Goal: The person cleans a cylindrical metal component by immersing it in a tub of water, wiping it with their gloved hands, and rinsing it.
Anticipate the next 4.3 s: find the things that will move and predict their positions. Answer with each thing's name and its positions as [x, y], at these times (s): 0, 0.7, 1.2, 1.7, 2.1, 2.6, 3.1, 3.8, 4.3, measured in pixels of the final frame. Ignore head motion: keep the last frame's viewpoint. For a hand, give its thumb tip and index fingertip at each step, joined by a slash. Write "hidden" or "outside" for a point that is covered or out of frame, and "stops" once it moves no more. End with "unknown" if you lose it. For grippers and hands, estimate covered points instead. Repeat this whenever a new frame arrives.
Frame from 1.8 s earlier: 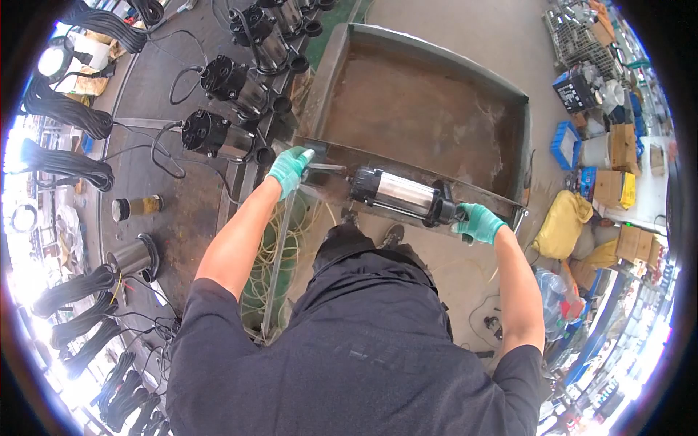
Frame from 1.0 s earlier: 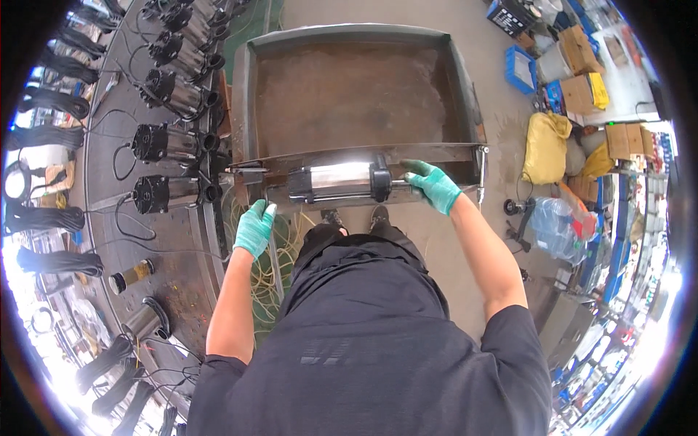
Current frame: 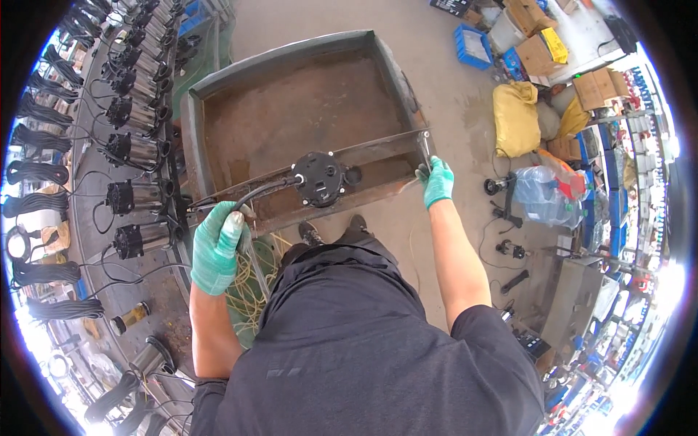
steel and black cylindrical pump: [320, 179] [323, 177] [276, 197] [322, 172] [194, 280] [165, 282] stops
steel and black cylindrical pump: [143, 239] [143, 239] [143, 239] [143, 239] [143, 239] [143, 239] [149, 234] [283, 205] [287, 197]
left hand: [240, 210]/[249, 215] [228, 211]/[244, 218] [200, 225]/[214, 224] [211, 214]/[229, 219] [129, 314]/[140, 308] [140, 296]/[135, 295] [119, 225]/[136, 220] [214, 207]/[231, 207] [240, 206]/[242, 215]
right hand: [435, 156]/[431, 156] [360, 169]/[365, 163] [327, 172]/[331, 163] [374, 161]/[366, 151] [233, 243]/[226, 245] [164, 278]/[173, 273] [270, 216]/[273, 217] [332, 190]/[328, 177] [312, 179]/[322, 159]

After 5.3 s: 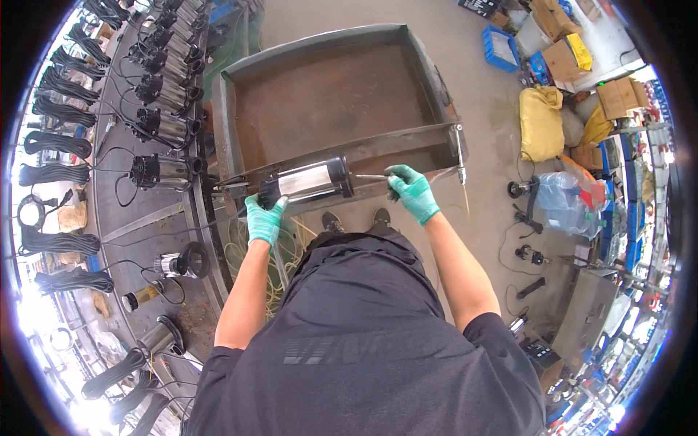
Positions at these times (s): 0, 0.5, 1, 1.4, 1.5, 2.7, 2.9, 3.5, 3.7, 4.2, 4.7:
right hand: [391, 177]/[386, 172] [371, 169]/[365, 165] [368, 163]/[373, 167] [369, 168]/[367, 173] [372, 167]/[368, 177] [372, 162]/[371, 172] [368, 153]/[378, 178] [370, 161]/[368, 171] [372, 183]/[368, 165] [375, 184]/[370, 157] [377, 164]/[383, 157]

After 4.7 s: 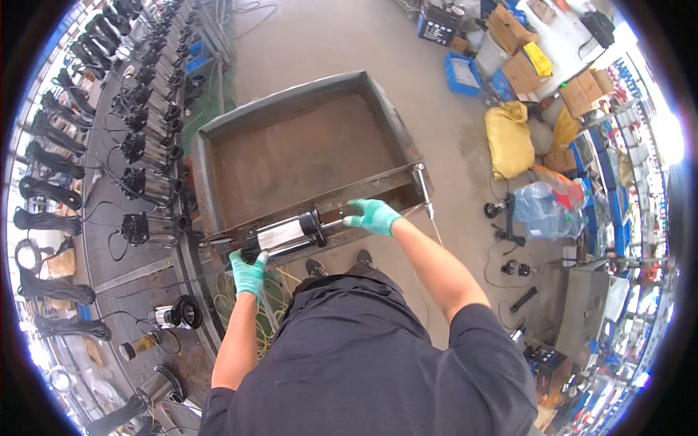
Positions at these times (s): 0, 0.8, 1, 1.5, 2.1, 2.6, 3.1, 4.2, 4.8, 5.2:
silver air ratchet wrench: [424, 191] [394, 226] [376, 242] [373, 243] [443, 196] [419, 199] [424, 195] stops
metal tube fitting: [216, 242] [216, 242] [216, 242] [216, 242] [216, 242] [220, 246] [221, 261] stops
left hand: [266, 252]/[247, 248] [265, 254]/[247, 251] [265, 253]/[247, 250] [267, 254]/[247, 251] [236, 259]/[232, 258] [215, 239]/[215, 245] [221, 257]/[223, 258] [239, 257]/[242, 251] [234, 260]/[236, 243] [233, 256]/[242, 249]
right hand: [348, 215]/[354, 207] [374, 194]/[373, 196] [362, 211]/[356, 216] [359, 209]/[355, 216] [431, 173]/[437, 169] [381, 174]/[391, 164] [302, 211]/[308, 209] [306, 209]/[312, 207] stops

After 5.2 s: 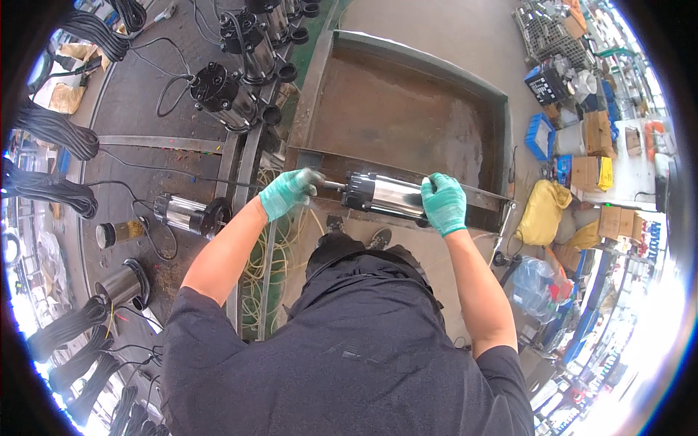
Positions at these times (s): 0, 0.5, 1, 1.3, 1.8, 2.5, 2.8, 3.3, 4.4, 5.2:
silver air ratchet wrench: [505, 227] [505, 227] [505, 227] [505, 227] [505, 227] [505, 227] [501, 223] [433, 206] [285, 202] [284, 198]
left hand: [318, 179]/[325, 176] [318, 183]/[318, 176] [317, 177]/[302, 181] [314, 180]/[313, 174] [299, 184]/[287, 174] [294, 177]/[298, 151] [272, 171]/[262, 149] [436, 217]/[426, 179] [289, 162]/[293, 173] [291, 161]/[294, 176]
right hand: [428, 180]/[431, 182] [427, 180]/[430, 182] [426, 180]/[430, 181] [423, 178]/[427, 180] [414, 176]/[417, 182] [409, 175]/[411, 175] [501, 225]/[505, 231] [421, 235]/[425, 223] [425, 185]/[426, 183] [427, 186]/[428, 184]

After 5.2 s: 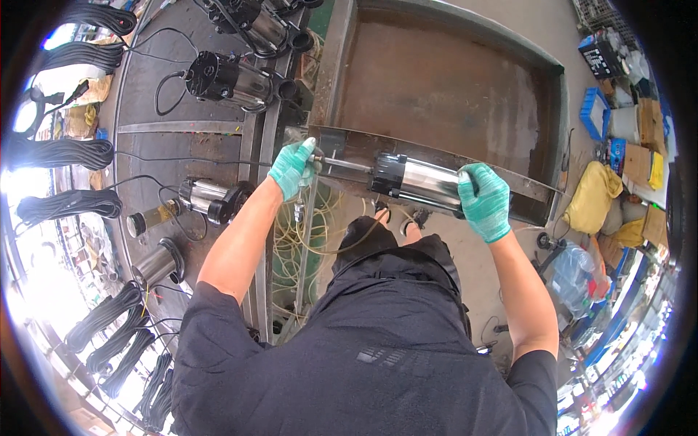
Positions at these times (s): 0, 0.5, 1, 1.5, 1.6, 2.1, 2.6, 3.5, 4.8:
steel and black cylindrical pump: [426, 183] [426, 184] [426, 183] [428, 181] [428, 182] [427, 195] [427, 195] [495, 151] [435, 108]
silver air ratchet wrench: [306, 180] [304, 185] [304, 185] [304, 189] [303, 187] [475, 219] [546, 211] [560, 203] [560, 203]
metal tube fitting: [348, 165] [347, 165] [347, 165] [347, 164] [346, 165] [357, 171] [357, 171] [403, 110] [380, 100]
left hand: [314, 139]/[319, 154] [312, 137]/[317, 152] [316, 136]/[319, 152] [314, 137]/[318, 150] [307, 139]/[313, 149] [472, 189]/[475, 170] [295, 169]/[286, 156] [283, 167]/[278, 158] [336, 103]/[331, 103]
right hand: [464, 173]/[466, 171] [465, 172]/[465, 171] [464, 173]/[465, 171] [461, 174]/[462, 172] [459, 175]/[461, 172] [461, 229]/[467, 215] [534, 227]/[537, 228] [539, 153]/[535, 152] [470, 116]/[473, 108]

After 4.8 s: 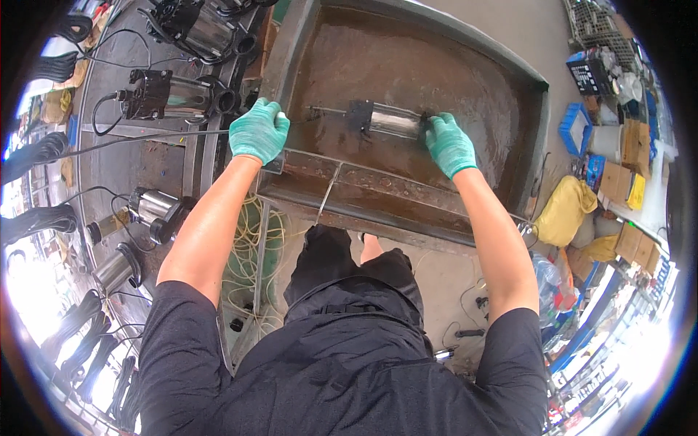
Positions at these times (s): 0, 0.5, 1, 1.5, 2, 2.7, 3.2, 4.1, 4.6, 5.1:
steel and black cylindrical pump: [390, 121] [393, 120] [393, 120] [393, 120] [393, 120] [393, 120] [413, 121] [398, 136] [403, 135] [412, 159]
thin metal rod fitting: [446, 138] [446, 138] [446, 138] [446, 138] [446, 138] [446, 138] [450, 140] [431, 157] [438, 159] hidden
metal tube fitting: [329, 110] [331, 109] [331, 109] [331, 109] [331, 109] hidden hidden hidden hidden [316, 127]
left hand: [281, 114]/[276, 114] [275, 111]/[269, 103] [268, 109]/[261, 101] [265, 107]/[259, 104] [267, 109]/[260, 107] [357, 107]/[347, 92] [423, 114]/[416, 116] [390, 132]/[382, 123] [392, 132]/[381, 128] [418, 176]/[390, 172]
right hand: [432, 131]/[436, 121] [509, 176]/[510, 175] [506, 168]/[505, 178] [505, 169]/[503, 179] [505, 170]/[503, 180] [503, 170]/[500, 180] [503, 168]/[497, 177] [502, 168]/[496, 176] [502, 167]/[496, 174] [448, 188]/[453, 176]

